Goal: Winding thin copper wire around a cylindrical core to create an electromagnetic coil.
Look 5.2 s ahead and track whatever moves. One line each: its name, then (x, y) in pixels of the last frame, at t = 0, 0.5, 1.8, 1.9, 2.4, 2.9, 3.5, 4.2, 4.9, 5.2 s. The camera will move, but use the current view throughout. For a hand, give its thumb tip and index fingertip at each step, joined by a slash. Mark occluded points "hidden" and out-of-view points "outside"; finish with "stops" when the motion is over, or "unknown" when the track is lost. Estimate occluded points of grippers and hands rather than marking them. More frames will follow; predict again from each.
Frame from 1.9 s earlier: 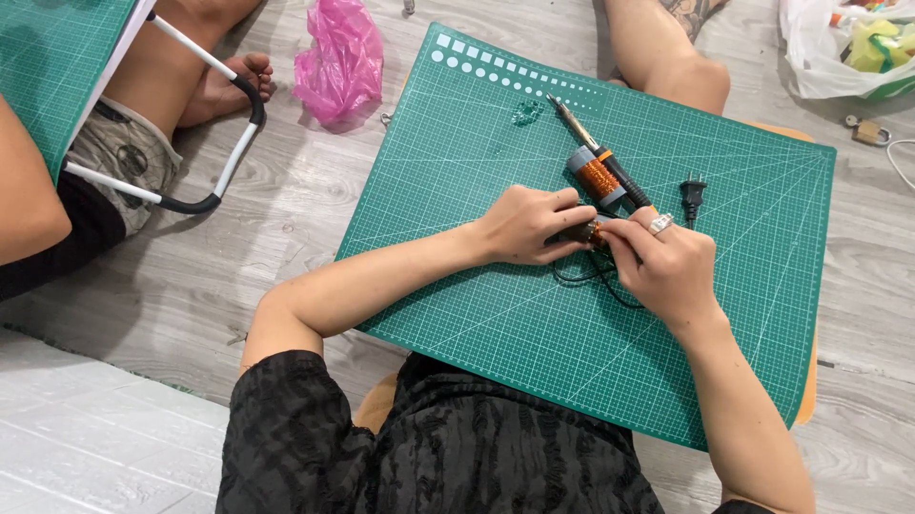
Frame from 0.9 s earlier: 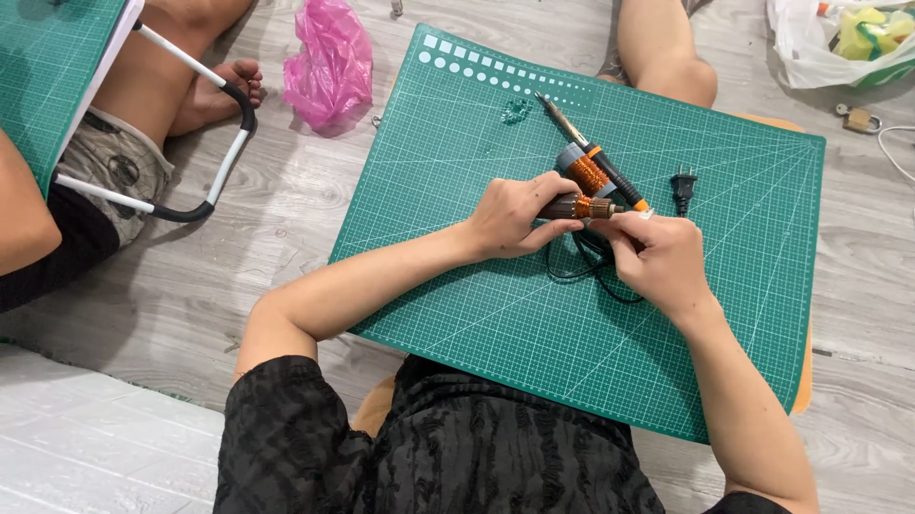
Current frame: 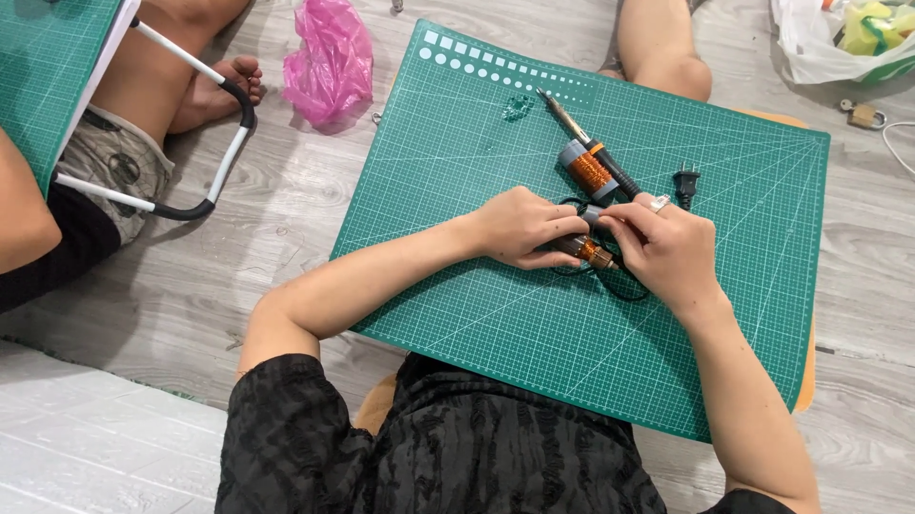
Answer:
brown screwdriver handle wound with copper wire: (578, 246) (578, 236) (577, 185) (578, 190) (587, 248) (585, 245) (579, 195) (581, 206) (590, 248) (590, 249)
left hand: (578, 260)/(586, 230) (578, 250)/(582, 221) (581, 202)/(592, 163) (580, 206)/(594, 171) (580, 257)/(609, 230) (581, 257)/(594, 226) (580, 211)/(581, 174) (587, 220)/(602, 186) (588, 255)/(611, 232) (586, 260)/(604, 235)

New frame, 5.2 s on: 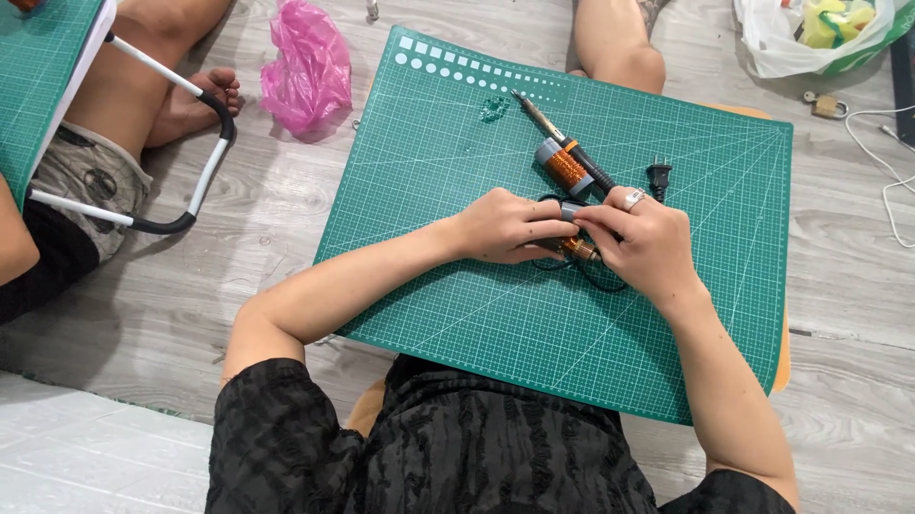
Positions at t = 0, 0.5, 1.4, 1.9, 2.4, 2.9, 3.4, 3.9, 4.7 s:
brown screwdriver handle wound with copper wire: (566, 244) (559, 230) (553, 200) (554, 215) (559, 229) (563, 240) (563, 242) (564, 239) (566, 210)
left hand: (563, 255)/(578, 230) (562, 245)/(566, 215) (556, 213)/(550, 185) (556, 231)/(559, 199) (559, 243)/(567, 211) (560, 251)/(568, 220) (559, 252)/(564, 223) (562, 247)/(563, 221) (561, 217)/(578, 191)

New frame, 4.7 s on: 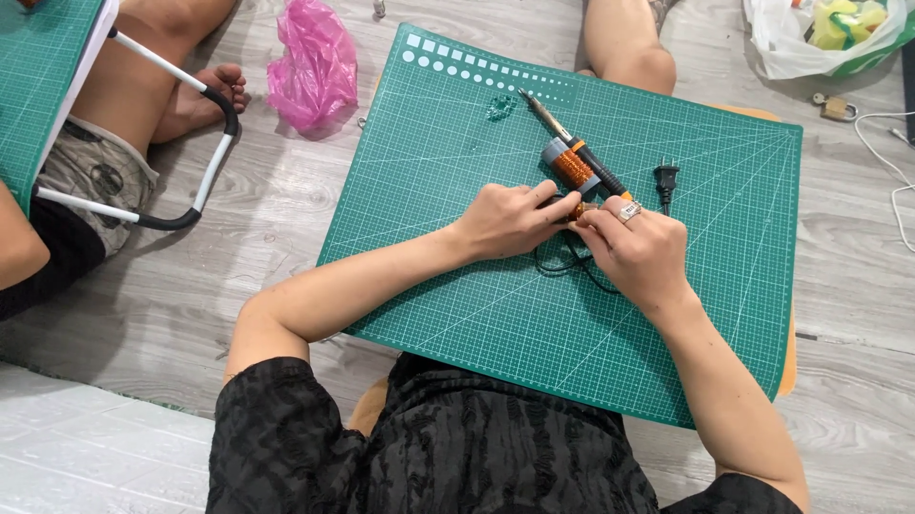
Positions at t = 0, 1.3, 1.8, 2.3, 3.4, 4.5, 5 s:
brown screwdriver handle wound with copper wire: (572, 210) (563, 206) (568, 234) (571, 245) (562, 202) stops
slim gray tube with copper wire: hidden (613, 222) (582, 213) stops
left hand: (566, 217)/(584, 192) (565, 221)/(575, 190) (565, 247)/(587, 217) (567, 256)/(589, 228) (563, 216)/(568, 176) (562, 210)/(566, 174) (565, 213)/(566, 183)

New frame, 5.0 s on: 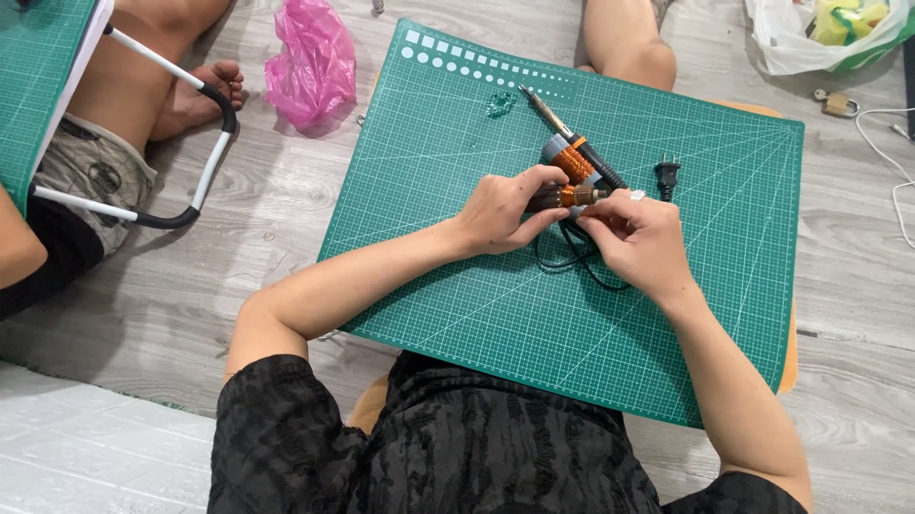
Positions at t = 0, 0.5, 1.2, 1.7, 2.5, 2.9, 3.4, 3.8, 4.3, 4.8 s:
brown screwdriver handle wound with copper wire: (562, 197) (567, 228) (566, 235) (571, 208) (561, 196) (567, 227) (570, 237) (563, 215) (562, 201) (574, 246)
left hand: (565, 209)/(565, 178) (565, 241)/(584, 208) (564, 247)/(583, 207) (567, 219)/(584, 184) (564, 209)/(571, 178) (565, 240)/(586, 207) (568, 248)/(588, 216) (564, 227)/(580, 194) (562, 216)/(577, 183) (568, 255)/(592, 229)

